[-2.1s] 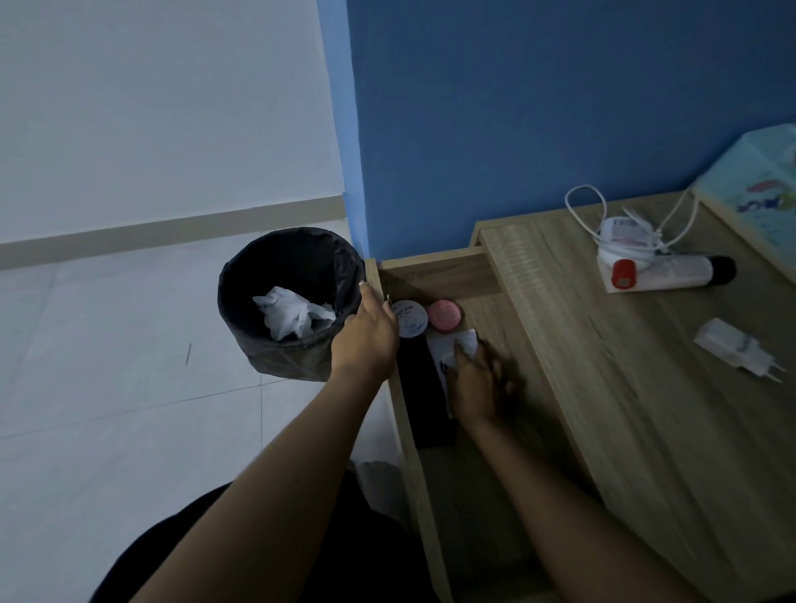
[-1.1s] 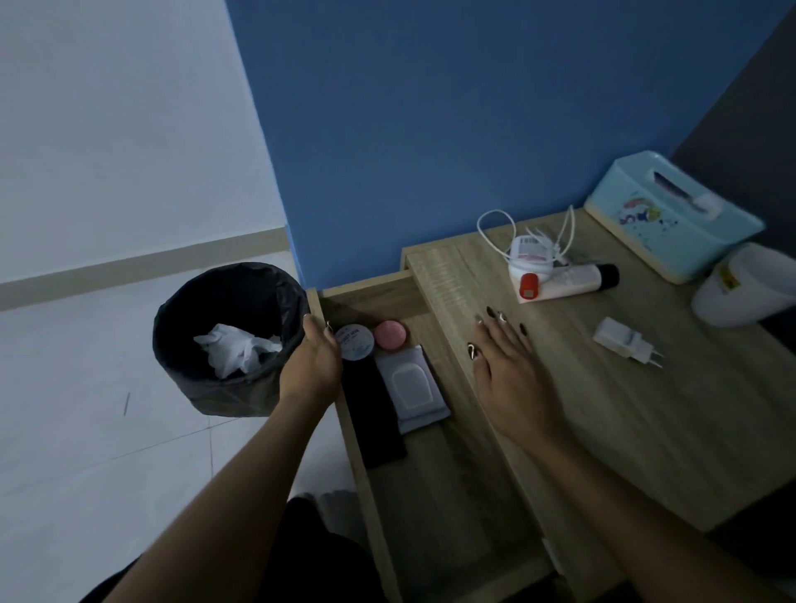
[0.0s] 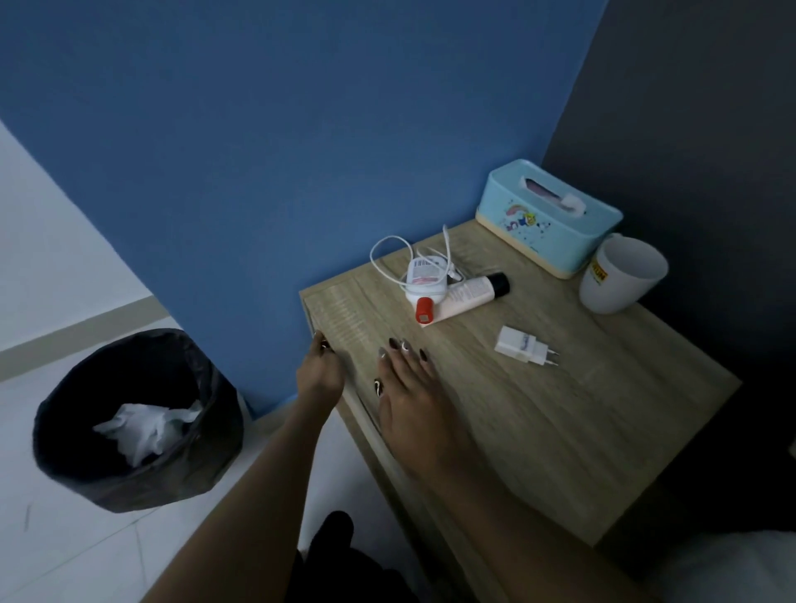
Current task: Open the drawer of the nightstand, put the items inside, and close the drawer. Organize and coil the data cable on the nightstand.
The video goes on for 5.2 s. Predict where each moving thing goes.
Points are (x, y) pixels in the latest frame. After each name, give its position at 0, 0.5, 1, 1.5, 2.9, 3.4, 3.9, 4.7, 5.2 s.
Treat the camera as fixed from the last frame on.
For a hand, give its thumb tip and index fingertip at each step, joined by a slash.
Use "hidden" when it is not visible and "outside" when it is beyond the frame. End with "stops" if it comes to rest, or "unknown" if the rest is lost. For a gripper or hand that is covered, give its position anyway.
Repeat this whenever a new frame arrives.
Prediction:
wooden nightstand drawer: (367, 441) (363, 433) (343, 410) stops
white data cable: (419, 260) (419, 260) (419, 260) (423, 255) (541, 7) (523, 72) (523, 57) (637, 12) (654, 129)
left hand: (323, 352)/(325, 330) (325, 348)/(329, 331) (383, 271)/(376, 232) (407, 281)/(413, 263) (385, 236)/(345, 77) outside outside unknown
right hand: (384, 387)/(385, 354) (384, 388)/(383, 356) (467, 273)/(460, 239) (455, 277)/(452, 266) outside outside (660, 72)/(562, 6) (599, 75)/(640, 127) outside

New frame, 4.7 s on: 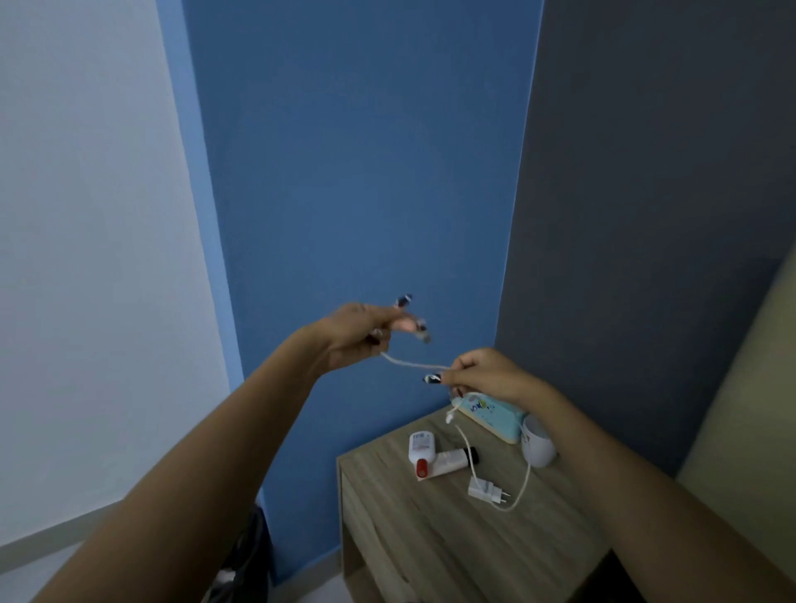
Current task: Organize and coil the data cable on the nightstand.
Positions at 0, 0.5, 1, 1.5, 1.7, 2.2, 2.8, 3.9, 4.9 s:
white data cable: (438, 370) (455, 387) (414, 381) (414, 385) (440, 401) (442, 364) (405, 356) (391, 334) (416, 366)
left hand: (403, 314)/(418, 326) (401, 405)/(398, 407) (405, 316)/(434, 312) (385, 254)/(407, 269) (440, 354)/(424, 371) (407, 361)/(425, 370) (394, 324)/(424, 320) (377, 303)/(408, 304) (419, 368)/(417, 386)
right hand: (438, 377)/(449, 388) (435, 357)/(454, 366) (406, 358)/(402, 361) (448, 442)/(447, 461) (472, 410)/(468, 419) (461, 349)/(443, 348) (420, 387)/(422, 389) (400, 338)/(406, 360) (439, 367)/(466, 366)

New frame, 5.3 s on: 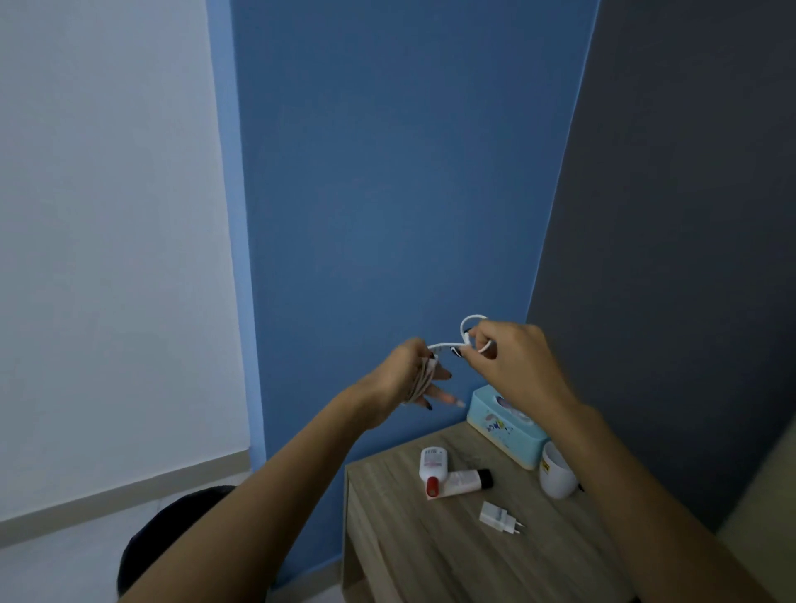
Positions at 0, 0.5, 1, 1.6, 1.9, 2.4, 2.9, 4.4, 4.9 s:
white data cable: (438, 354) (451, 353) (447, 349) (409, 359) (445, 395) (453, 380) (436, 357) (462, 378) (457, 377)
left hand: (428, 352)/(450, 369) (438, 337)/(462, 340) (421, 343)/(441, 342) (409, 304)/(419, 310) (467, 348)/(442, 359) (453, 347)/(480, 388) (457, 344)/(453, 367) (486, 337)/(471, 375) (451, 328)/(460, 374)
right hand: (464, 346)/(486, 357) (459, 362)/(474, 352) (505, 340)/(492, 322) (422, 451)/(418, 443) (460, 439)/(462, 431) (472, 357)/(468, 358) (460, 374)/(455, 357) (470, 325)/(459, 368) (447, 377)/(447, 365)

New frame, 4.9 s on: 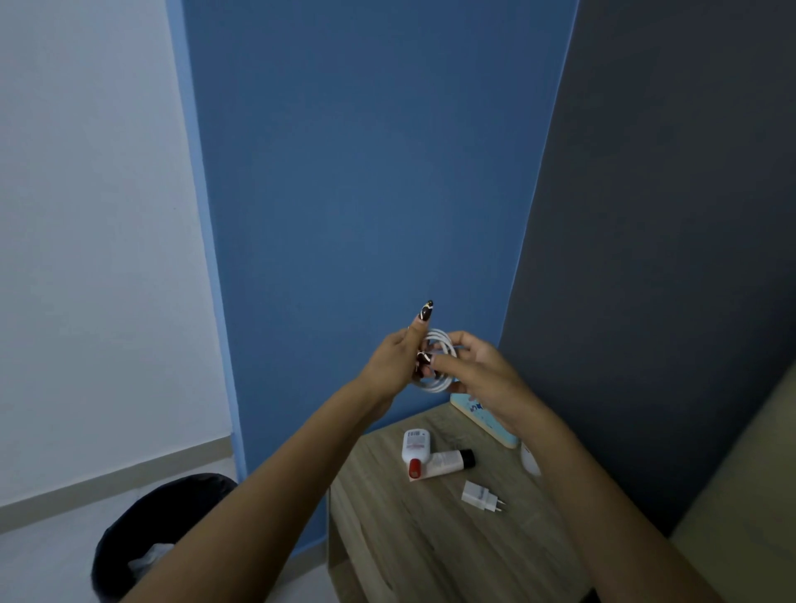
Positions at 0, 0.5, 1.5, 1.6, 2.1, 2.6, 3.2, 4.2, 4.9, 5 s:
white data cable: (435, 361) (439, 370) (438, 363) (439, 360) (446, 369) (441, 375) (430, 368) (434, 381) (444, 370) (445, 370)
left hand: (428, 310)/(438, 357) (438, 329)/(442, 355) (434, 343)/(440, 349) (435, 339)/(440, 346) (438, 346)/(448, 350) (428, 348)/(436, 363) (417, 343)/(422, 356) (422, 356)/(424, 364) (455, 395)/(444, 357) (456, 394)/(443, 358)
right hand: (425, 361)/(426, 349) (422, 377)/(423, 372) (442, 350)/(428, 360) (444, 345)/(428, 355) (451, 369)/(424, 348) (479, 333)/(492, 319) (450, 354)/(451, 340) (439, 371)/(448, 383) (451, 358)/(453, 351) (451, 359)/(453, 352)

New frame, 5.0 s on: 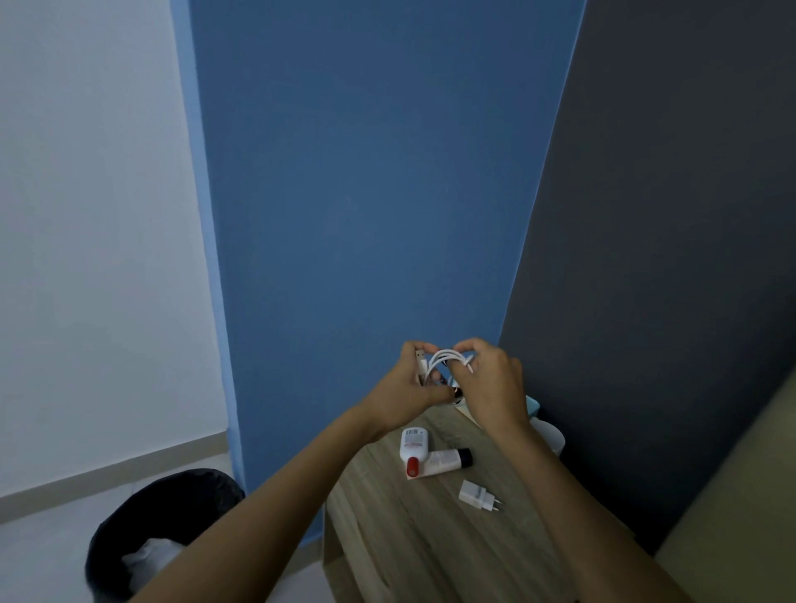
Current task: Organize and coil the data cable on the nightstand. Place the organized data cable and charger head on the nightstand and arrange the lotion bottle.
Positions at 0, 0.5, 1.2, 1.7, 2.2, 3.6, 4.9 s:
white data cable: (445, 368) (437, 382) (457, 384) (455, 394) (454, 378) (517, 399) (580, 508)
white charger head: (476, 496) (476, 496) (476, 496) (476, 496) (476, 496) (483, 495) (558, 488)
left hand: (457, 392)/(444, 355) (435, 389)/(430, 360) (444, 360)/(450, 364) (441, 365)/(448, 373) (435, 350)/(445, 362) (483, 501)/(490, 479) (556, 491)/(549, 495)
right hand: (452, 357)/(453, 350) (438, 369)/(440, 368) (462, 386)/(450, 385) (462, 402)/(456, 390) (482, 378)/(469, 383) (533, 412)/(532, 404) (590, 536)/(589, 525)

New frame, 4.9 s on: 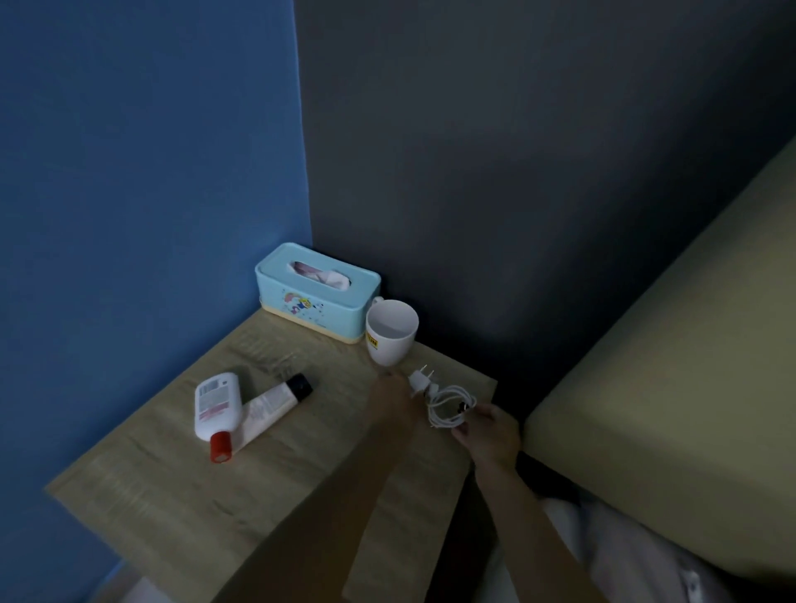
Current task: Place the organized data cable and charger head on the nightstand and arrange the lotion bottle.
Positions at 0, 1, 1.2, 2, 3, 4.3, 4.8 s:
white lotion bottle with red cap: (218, 413) (218, 413) (218, 413) (218, 413) (218, 413) (257, 319) (257, 318)
pale pink tube with black cap: (266, 410) (266, 410) (266, 410) (266, 410) (266, 410) (308, 319) (317, 320)
left hand: (419, 385)/(411, 389) (430, 375)/(407, 358) (430, 376)/(405, 361) (434, 387)/(409, 370) (216, 432)/(221, 370) (250, 335)/(251, 303) (270, 337)/(236, 315)
right hand: (461, 417)/(460, 408) (478, 409)/(489, 400) (471, 404)/(492, 398) (474, 404)/(496, 401) (278, 428)/(257, 384) (309, 343)/(313, 323) (303, 348)/(316, 332)

